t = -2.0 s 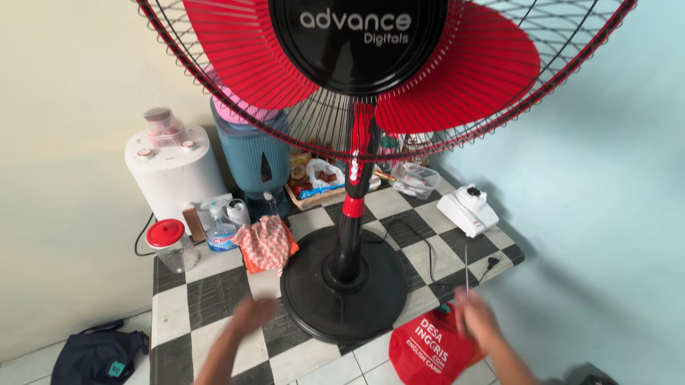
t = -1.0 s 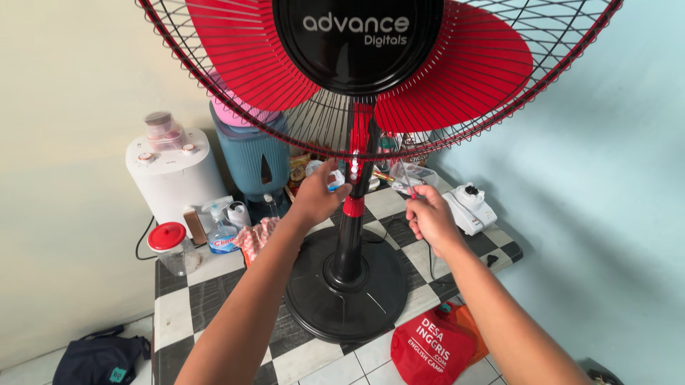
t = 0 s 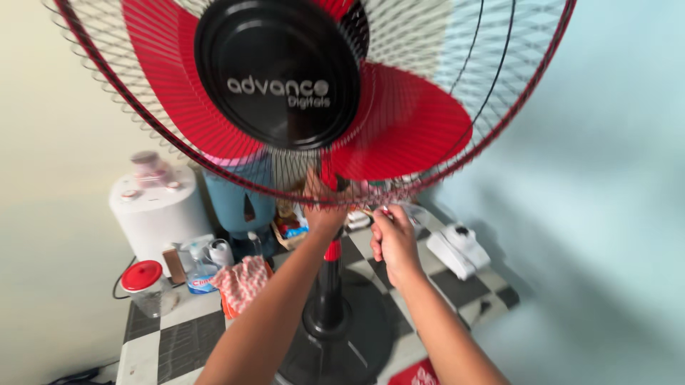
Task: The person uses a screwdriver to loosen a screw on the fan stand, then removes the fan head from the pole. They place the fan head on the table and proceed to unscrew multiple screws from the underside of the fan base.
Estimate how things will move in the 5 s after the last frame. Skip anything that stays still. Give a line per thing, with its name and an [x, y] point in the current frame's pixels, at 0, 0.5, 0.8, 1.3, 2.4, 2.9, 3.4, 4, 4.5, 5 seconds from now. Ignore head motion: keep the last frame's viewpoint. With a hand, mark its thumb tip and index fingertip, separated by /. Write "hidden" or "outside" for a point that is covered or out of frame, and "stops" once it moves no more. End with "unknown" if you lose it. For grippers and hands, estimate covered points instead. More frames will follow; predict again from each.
red and black fan head: [289, 91] [269, 72] [269, 64] [279, 68] [267, 90] [293, 110] [295, 136] stops
black round fan base with pole: [326, 319] [330, 300] [330, 288] [340, 315] [343, 305] [344, 306] [332, 303] stops
screwdriver with red and black handle: [385, 214] [375, 206] [365, 207] [372, 207] [355, 218] [387, 233] [391, 257] [388, 256] [385, 254] [388, 248]
left hand: [351, 184]/[315, 167] [339, 173]/[297, 152] [339, 169]/[306, 147] [342, 173]/[327, 151] [349, 155]/[327, 144] [338, 158]/[329, 146] stops
right hand: [378, 214]/[377, 216] [378, 177]/[373, 189] [367, 174]/[358, 188] [356, 210]/[355, 207] [338, 230]/[332, 221] [385, 245]/[387, 238] [395, 264]/[390, 258] [395, 263]/[391, 256] [395, 260]/[383, 264] [397, 257]/[389, 248]

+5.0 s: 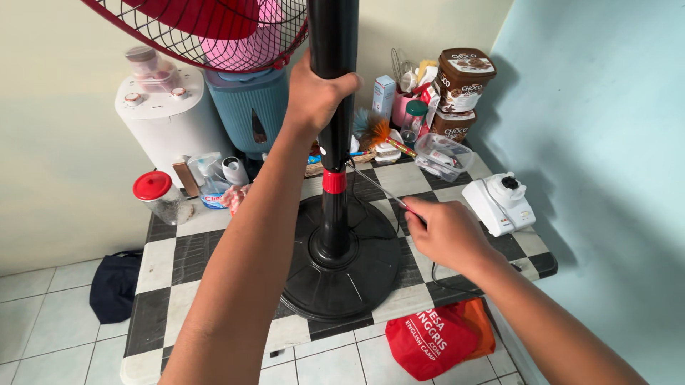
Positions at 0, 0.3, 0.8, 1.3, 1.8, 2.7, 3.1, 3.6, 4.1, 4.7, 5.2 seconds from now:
right hand: [411, 217]/[404, 204] [412, 211]/[395, 207] [410, 219]/[395, 198] [410, 218]/[406, 210] [414, 216]/[416, 216] [418, 215]/[424, 222] [414, 214]/[430, 218] [414, 218]/[428, 216] [419, 223]/[427, 209] [419, 224]/[418, 207] [421, 227]/[416, 209]

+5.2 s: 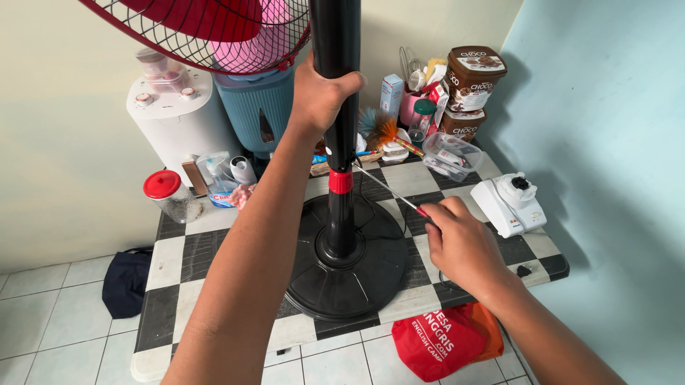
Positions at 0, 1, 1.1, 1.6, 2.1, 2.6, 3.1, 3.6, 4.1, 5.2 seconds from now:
right hand: [428, 227]/[424, 210] [428, 223]/[432, 207] [431, 224]/[433, 207] [430, 222]/[433, 206] [429, 218]/[433, 202] [431, 215]/[440, 204] [416, 226]/[429, 213] [424, 223]/[427, 206] [424, 220]/[428, 211] [418, 218]/[425, 218]

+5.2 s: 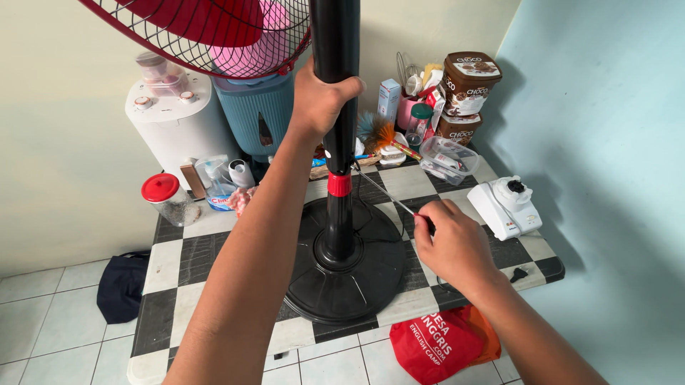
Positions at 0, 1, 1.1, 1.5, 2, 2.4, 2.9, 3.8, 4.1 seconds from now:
screwdriver with red and black handle: [413, 214] [412, 215] [410, 217] [414, 211] [417, 214] [426, 218] [374, 177] [377, 165] [385, 171]
right hand: [417, 218]/[423, 219] [414, 218]/[423, 220] [412, 221]/[421, 222] [416, 216]/[426, 219] [418, 223]/[426, 216] [408, 218]/[423, 235] [351, 179]/[351, 182] [354, 169]/[355, 175] [363, 179]/[364, 182]

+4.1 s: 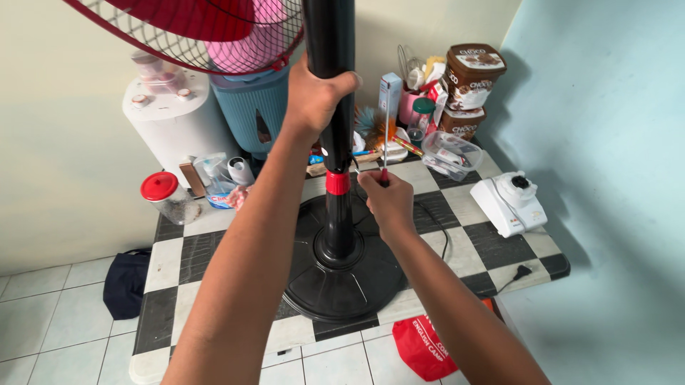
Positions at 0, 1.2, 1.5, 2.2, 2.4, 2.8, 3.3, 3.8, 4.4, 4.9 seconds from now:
red and black fan head: [270, 32] [270, 32] [270, 32] [270, 32] [270, 32] [270, 32] [270, 32] [282, 55] [251, 49] [211, 11]
screwdriver with red and black handle: [384, 169] [474, 268] [427, 234] [403, 233] [403, 236] [410, 235] stops
small silver screw: [358, 171] [446, 249] [465, 266] stops
right hand: [362, 177]/[363, 180] [464, 276]/[467, 273] [423, 244]/[427, 240] [396, 256]/[402, 240] [399, 252]/[401, 240] [353, 198]/[363, 179] [316, 187]/[327, 177] [326, 188]/[327, 185] [328, 183]/[330, 182] [332, 181]/[338, 178]

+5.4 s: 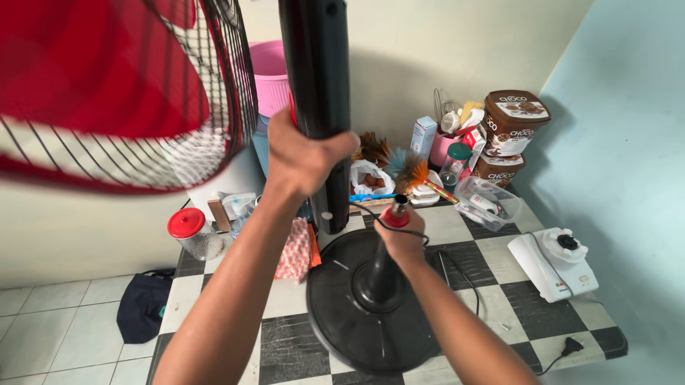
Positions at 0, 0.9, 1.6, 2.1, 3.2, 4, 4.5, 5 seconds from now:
red and black fan head: [203, 86] [191, 145] [252, 207] [273, 229] [312, 275] [309, 298] [309, 292] [313, 298]
left hand: [348, 139]/[337, 125] [310, 248]/[298, 235] [289, 340]/[267, 314] [256, 369]/[234, 337] [210, 380]/[202, 359] outside/[199, 374] [211, 377]/[204, 357] [210, 368]/[211, 339]
right hand: [378, 219]/[385, 217] [390, 304]/[402, 317] [328, 190]/[305, 198] [330, 236]/[315, 236] [318, 323]/[316, 309] [310, 346]/[306, 333] [330, 338]/[326, 325] [343, 360]/[328, 358]

